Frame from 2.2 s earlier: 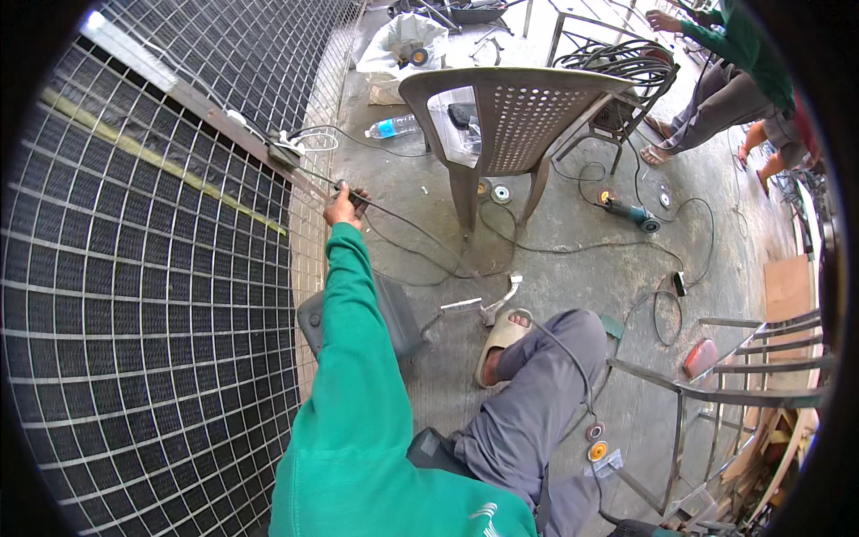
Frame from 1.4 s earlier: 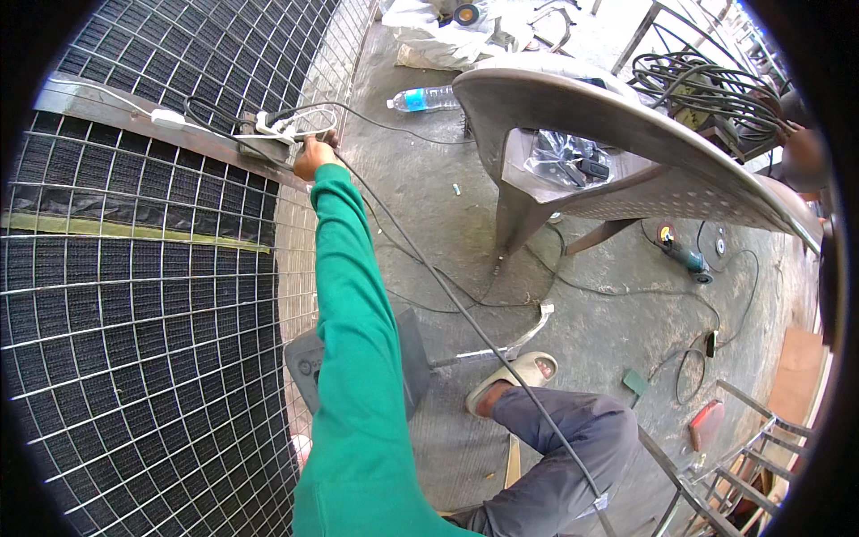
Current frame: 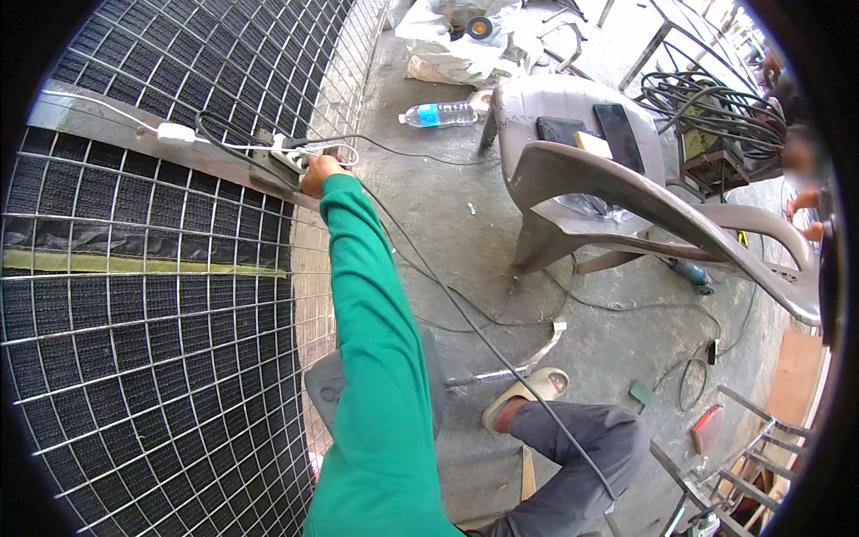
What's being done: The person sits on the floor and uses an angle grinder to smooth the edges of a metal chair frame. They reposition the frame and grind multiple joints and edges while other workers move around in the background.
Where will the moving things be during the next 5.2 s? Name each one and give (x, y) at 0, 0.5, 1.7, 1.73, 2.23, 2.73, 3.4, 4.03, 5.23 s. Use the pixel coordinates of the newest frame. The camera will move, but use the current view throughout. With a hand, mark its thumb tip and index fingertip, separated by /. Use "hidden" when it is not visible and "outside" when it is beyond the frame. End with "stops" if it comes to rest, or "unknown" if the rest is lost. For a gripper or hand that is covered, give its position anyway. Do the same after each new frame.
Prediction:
metal chair frame: (735, 483) (735, 483) (735, 483) (735, 483) (735, 483) (735, 483) (735, 483) outside outside
left hand: (326, 161)/(322, 165) (318, 169)/(333, 174) (598, 317)/(593, 310) (605, 332)/(601, 327) outside/(655, 533) outside (712, 511)/(734, 481) (725, 522)/(722, 522) unknown

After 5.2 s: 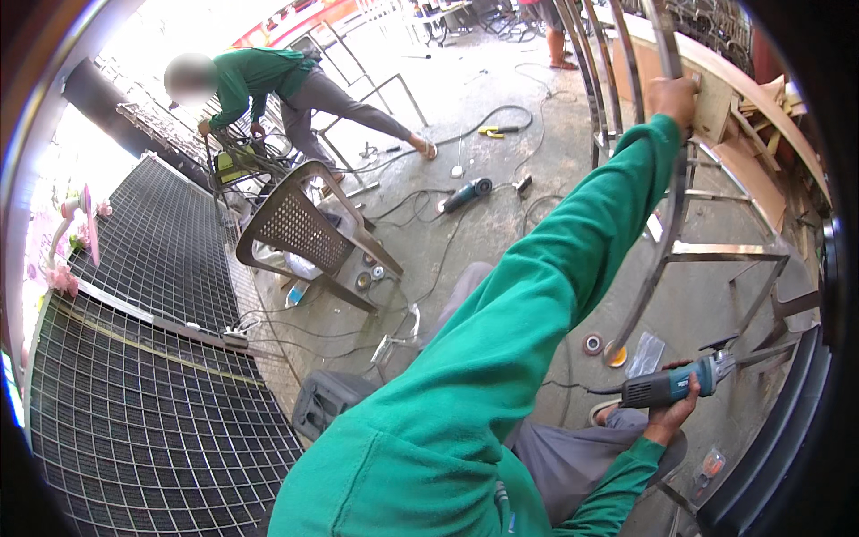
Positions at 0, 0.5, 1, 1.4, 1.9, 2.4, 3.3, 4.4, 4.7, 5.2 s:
teal angle grinder: (682, 383) (684, 387) (706, 355) (690, 322) (669, 325) (667, 311) (665, 308) (683, 315) (685, 317) (677, 298)
metal chair frame: (685, 199) (690, 188) (683, 185) (675, 185) (663, 182) (651, 174) (662, 180) (669, 179) (669, 179) (656, 173)
left hand: (692, 88)/(686, 91) (682, 26)/(678, 38) (685, 53)/(677, 51) (645, 14)/(657, 21) (627, 24)/(641, 4) outside (633, 2)/outside (649, 13)/(644, 3) (651, 0)/(647, 7) outside
right hand: (693, 374)/(687, 360) (695, 382)/(690, 368) (722, 345)/(713, 336) (685, 308)/(688, 299) (653, 315)/(664, 315) (655, 302)/(672, 308) (652, 296)/(668, 304) (664, 308)/(680, 312) (671, 309)/(692, 316) (665, 292)/(687, 297)

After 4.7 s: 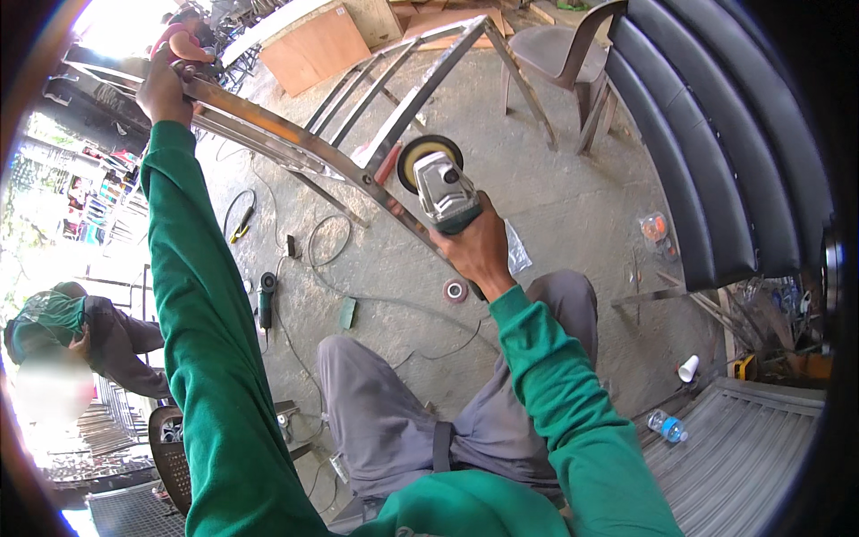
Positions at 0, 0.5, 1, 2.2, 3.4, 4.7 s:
teal angle grinder: (455, 216) (428, 214) stops
left hand: (169, 45)/(177, 51) (161, 54)/(165, 50) (171, 67)/(171, 54) (160, 52)/(167, 52) (164, 54)/(168, 51) (158, 61)/(162, 59)
right hand: (433, 229)/(462, 205) (411, 226)/(438, 200) (405, 224)/(433, 201) (408, 224)/(438, 200) (410, 224)/(441, 200) (412, 231)/(438, 204)

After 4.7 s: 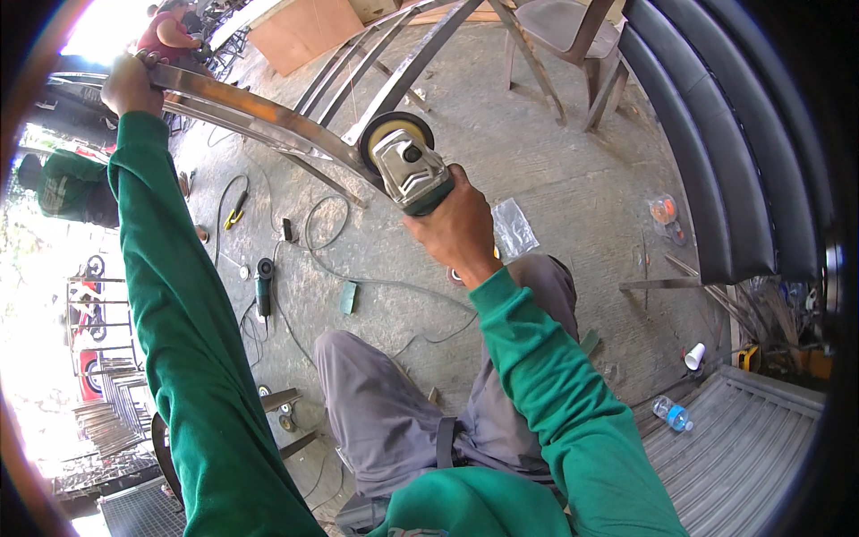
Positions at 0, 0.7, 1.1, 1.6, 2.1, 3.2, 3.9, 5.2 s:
teal angle grinder: (424, 195) (452, 187) (438, 192) (436, 195) (435, 191) stops
metal chair frame: (322, 118) (321, 114) (330, 115) (334, 109) stops
left hand: (132, 54)/(135, 52) (165, 38)/(170, 35) (147, 52)/(152, 49) (132, 60)/(138, 60) (150, 59)/(157, 67) (141, 51)/(148, 51) (139, 53)/(147, 51) (140, 70)/(144, 75)
right hand: (411, 215)/(439, 185) (431, 208)/(449, 173) (416, 212)/(447, 184) stops

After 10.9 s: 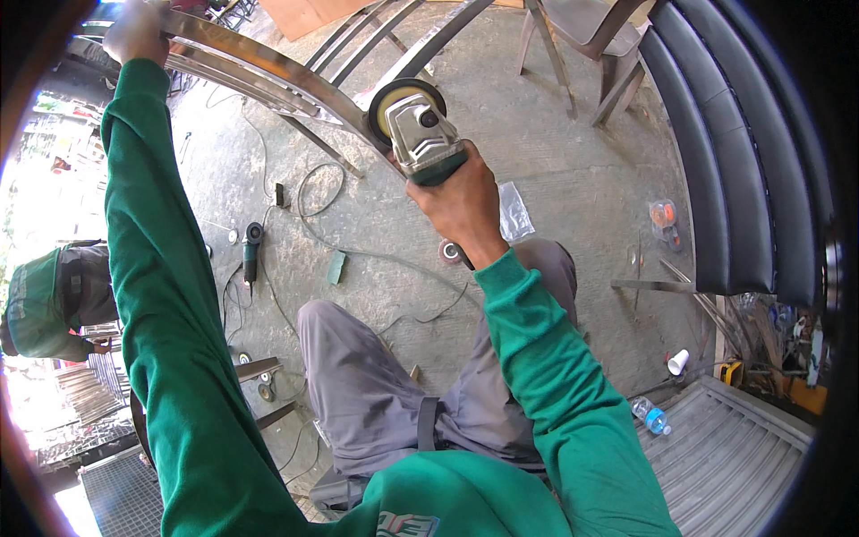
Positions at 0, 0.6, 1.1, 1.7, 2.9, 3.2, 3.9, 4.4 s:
left hand: (147, 24)/(144, 7) (150, 22)/(146, 8) (148, 23)/(145, 12) (146, 24)/(144, 17) (144, 22)/(145, 24) (143, 23)/(145, 28) (147, 22)/(152, 29) (142, 25)/(146, 31)

